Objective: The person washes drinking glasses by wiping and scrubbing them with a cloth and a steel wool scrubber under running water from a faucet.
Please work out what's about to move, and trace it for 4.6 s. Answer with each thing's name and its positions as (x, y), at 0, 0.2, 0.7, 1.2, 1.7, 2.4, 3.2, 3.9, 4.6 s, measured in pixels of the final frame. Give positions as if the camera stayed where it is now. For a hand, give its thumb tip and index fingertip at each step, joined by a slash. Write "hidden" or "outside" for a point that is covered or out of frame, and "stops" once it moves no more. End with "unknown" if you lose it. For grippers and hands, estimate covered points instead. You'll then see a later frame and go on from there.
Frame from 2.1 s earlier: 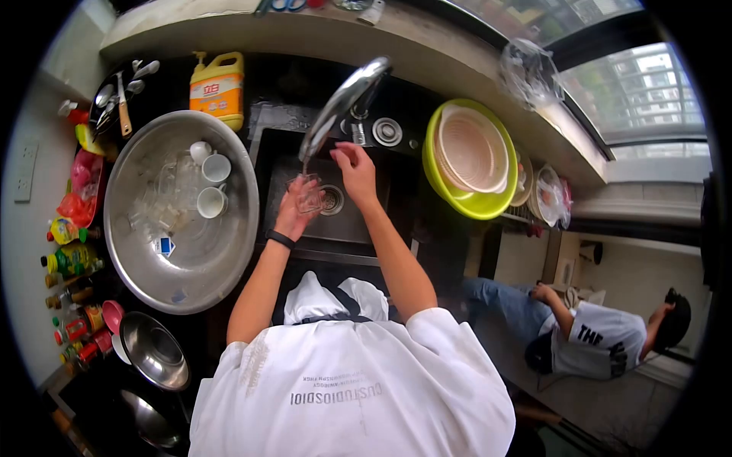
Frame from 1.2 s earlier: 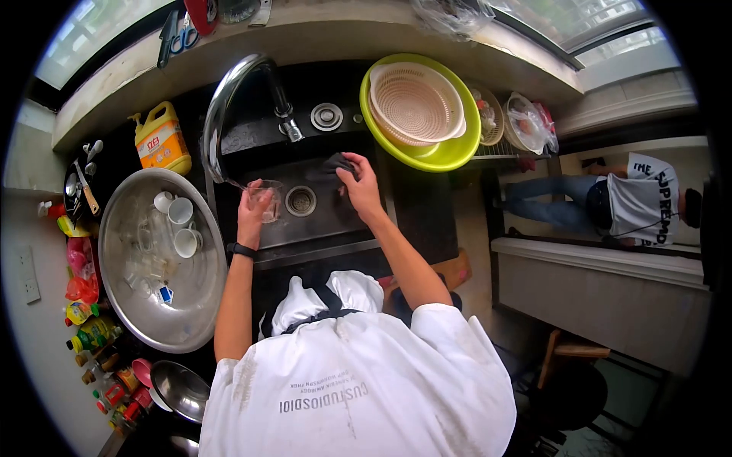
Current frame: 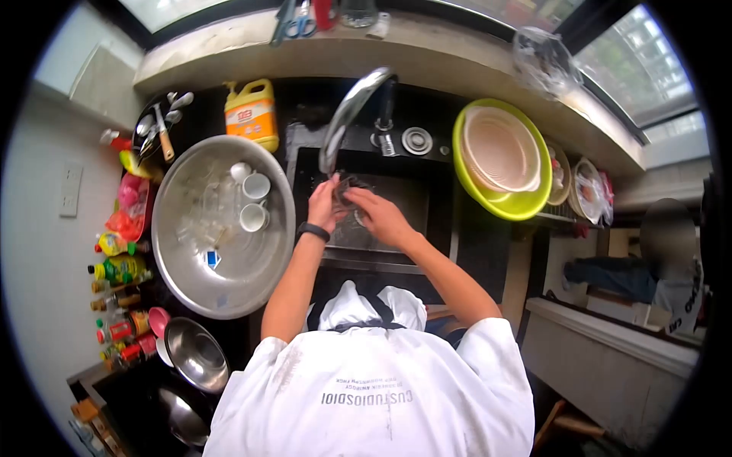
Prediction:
clear drinking glass: (344, 194) (343, 191) (343, 194) (327, 185) (340, 192) (342, 195) (337, 200) (334, 191) (338, 186)
dark cleaning cloth: (349, 192) (348, 190) (352, 216) (343, 211) (353, 233) (353, 229) (345, 211) (348, 218) (348, 221)
left hand: (334, 176)/(340, 182) (331, 174)/(338, 177) (326, 173)/(325, 176) (314, 165)/(320, 167) (324, 172)/(329, 172) (331, 175)/(333, 180) (321, 179)/(329, 180) (345, 182)/(326, 175) (348, 185)/(332, 168)
right hand: (368, 217)/(349, 197) (373, 209)/(353, 183) (356, 223)/(334, 205) (344, 216)/(326, 188) (345, 218)/(329, 201) (352, 221)/(331, 201) (347, 225)/(334, 204) (344, 216)/(336, 190) (346, 219)/(339, 189)

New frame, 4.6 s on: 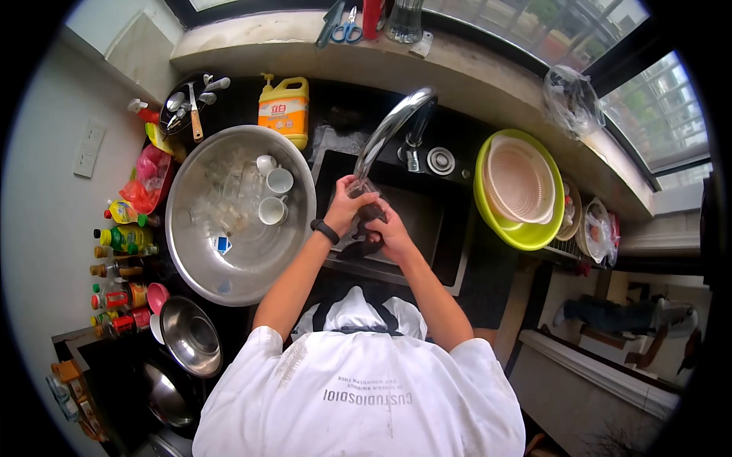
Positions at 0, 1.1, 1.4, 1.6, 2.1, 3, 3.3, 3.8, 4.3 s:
clear drinking glass: (363, 194) (360, 203) (359, 215) (363, 206) (359, 197) (363, 199) (361, 209) (366, 214) (372, 207)
dark cleaning cloth: (367, 228) (363, 216) (373, 242) (373, 237) (363, 200) (392, 238) (370, 241) (370, 238) (377, 236)
left hand: (373, 195)/(358, 176) (350, 182)/(358, 186) (354, 193)/(365, 198) (351, 190)/(363, 194) (344, 175)/(354, 182) (382, 213)/(360, 178) (375, 224)/(363, 189) (356, 207)/(367, 193) (360, 200)/(370, 189)
right hand: (366, 226)/(363, 197) (363, 233)/(354, 209) (362, 234)/(353, 214) (362, 232)/(350, 212) (362, 223)/(352, 204) (386, 211)/(379, 205) (378, 205)/(360, 212) (378, 208)/(364, 211) (373, 213)/(369, 203)

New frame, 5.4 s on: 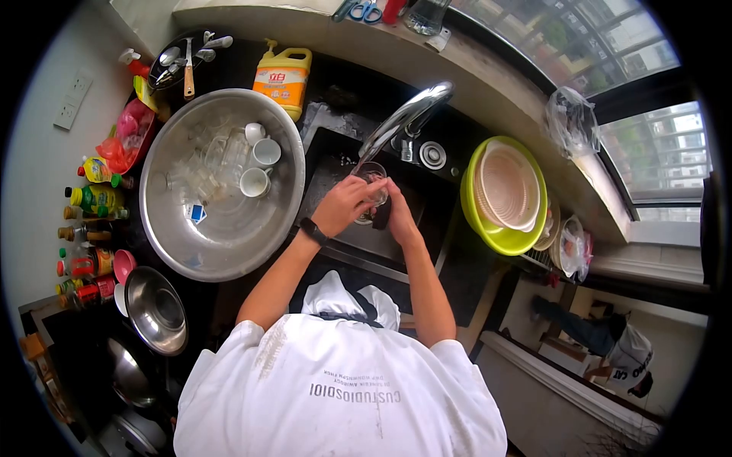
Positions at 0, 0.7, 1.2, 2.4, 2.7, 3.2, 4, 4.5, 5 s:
clear drinking glass: (371, 185) (356, 183) (367, 183) (360, 170) (363, 167) (359, 175) (364, 189) (366, 187) (360, 176)
dark cleaning cloth: (382, 213) (364, 200) (377, 196) (384, 195) (388, 194) (376, 204) (368, 219) (369, 216) (396, 202)
left hand: (369, 205)/(377, 175) (352, 198)/(354, 177) (372, 208)/(371, 181) (343, 159)/(360, 159) (344, 157)/(361, 160) (345, 157)/(364, 155) (357, 187)/(364, 167) (350, 193)/(364, 165) (359, 177)/(350, 158)
right hand: (390, 180)/(371, 180) (379, 175)/(368, 166) (383, 184)/(384, 171) (379, 184)/(383, 170) (379, 186)/(387, 170) (376, 183)/(379, 173) (378, 193)/(376, 195) (379, 194)/(381, 192) (385, 197)/(392, 189)

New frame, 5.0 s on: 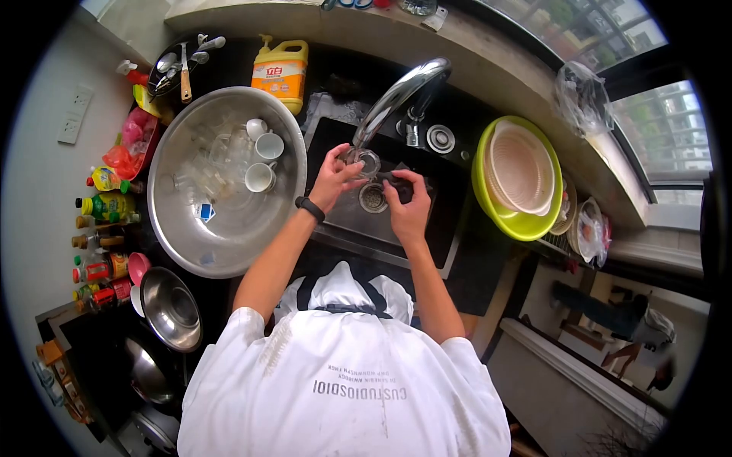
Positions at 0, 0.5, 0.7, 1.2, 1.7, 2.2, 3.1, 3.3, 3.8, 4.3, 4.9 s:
dark cleaning cloth: (399, 189) (379, 195) (374, 194) (382, 176) (364, 200) (362, 206) (369, 203) (366, 200) (364, 209) (377, 216) (396, 218)
left hand: (360, 165)/(351, 146) (366, 168)/(345, 142) (366, 167)/(347, 139) (365, 177)/(340, 141) (358, 166)/(339, 134) (341, 153)/(360, 144) (348, 168)/(347, 146) (347, 164)/(350, 149) (355, 172)/(362, 158) (360, 182)/(351, 149) (353, 164)/(349, 159)
right hand: (387, 185)/(394, 175) (372, 176)/(382, 172) (373, 176)/(381, 171) (381, 171)/(388, 165) (372, 180)/(371, 174) (369, 175)/(360, 170) (383, 176)/(377, 170) (382, 179)/(365, 174) (379, 192)/(364, 169) (382, 196)/(380, 187) (406, 200)/(405, 198)

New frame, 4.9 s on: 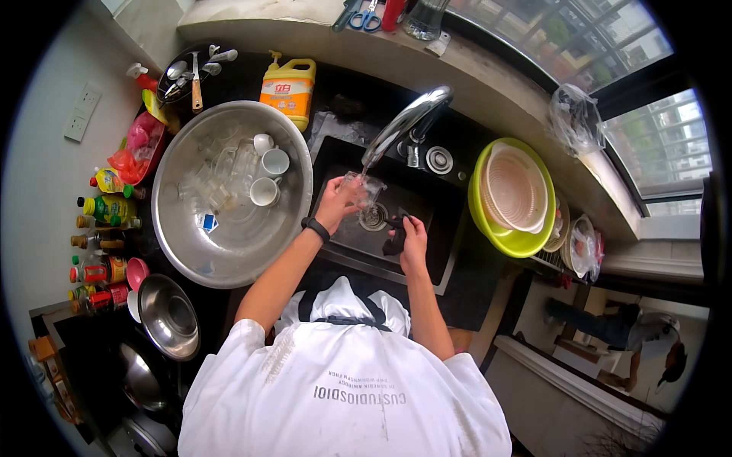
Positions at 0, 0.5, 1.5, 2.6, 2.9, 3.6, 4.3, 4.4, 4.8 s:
clear drinking glass: (363, 190) (358, 187) (317, 238) (154, 261) (164, 263) (157, 258) (151, 253) (151, 253) hidden
dark cleaning cloth: (396, 235) (400, 247) (389, 258) (386, 255) (384, 255) (380, 258) (390, 268) (391, 265) (390, 230)
clear drinking glass: (188, 190) (188, 190) (188, 190) (188, 190) (188, 190) (188, 190) (192, 196) (195, 202) (201, 207)
left hand: (358, 182)/(353, 178) (346, 178)/(364, 183) (312, 248)/(302, 222) (168, 265)/(144, 263) (170, 264)/(150, 261) (160, 229)/(137, 218) (201, 211)/(173, 201) (198, 212)/(171, 202) (207, 204)/(187, 180)
right hand: (406, 218)/(405, 217) (411, 232)/(409, 229) (398, 238)/(395, 233) (392, 237)/(390, 232) (389, 236)/(387, 232) (381, 239)/(386, 232) (386, 259)/(391, 257) (388, 256)/(393, 253) (428, 230)/(431, 227)

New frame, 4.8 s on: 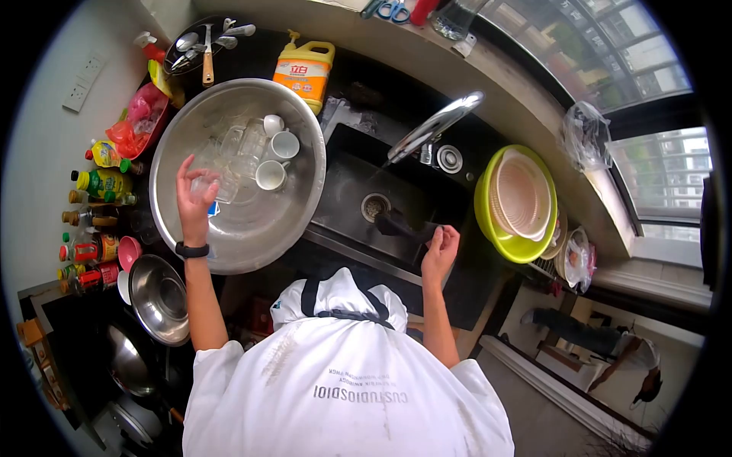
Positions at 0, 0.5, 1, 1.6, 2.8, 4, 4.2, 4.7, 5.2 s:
dark cleaning cloth: (400, 226) (417, 220) (397, 214) (392, 238) (381, 196) (375, 209) (377, 197) (378, 213) (375, 195)
clear drinking glass: (205, 187) (386, 221) (386, 212) (372, 211) (369, 187) (374, 191) (367, 191) (368, 205) (365, 188)
left hand: (214, 186)/(193, 158) (393, 240)/(409, 211) (389, 239)/(412, 204) (375, 236)/(404, 202) (374, 209)/(402, 173) (371, 203)/(405, 180) (366, 209)/(394, 179) (368, 220)/(392, 196) (363, 208)/(389, 179)
right hand: (439, 229)/(441, 226) (431, 201)/(431, 197) (386, 233)/(398, 201) (398, 225)/(387, 223) (372, 219)/(371, 205) (395, 193)/(381, 193) (373, 213)/(373, 213) (369, 227)/(365, 217) (375, 215)/(371, 203)

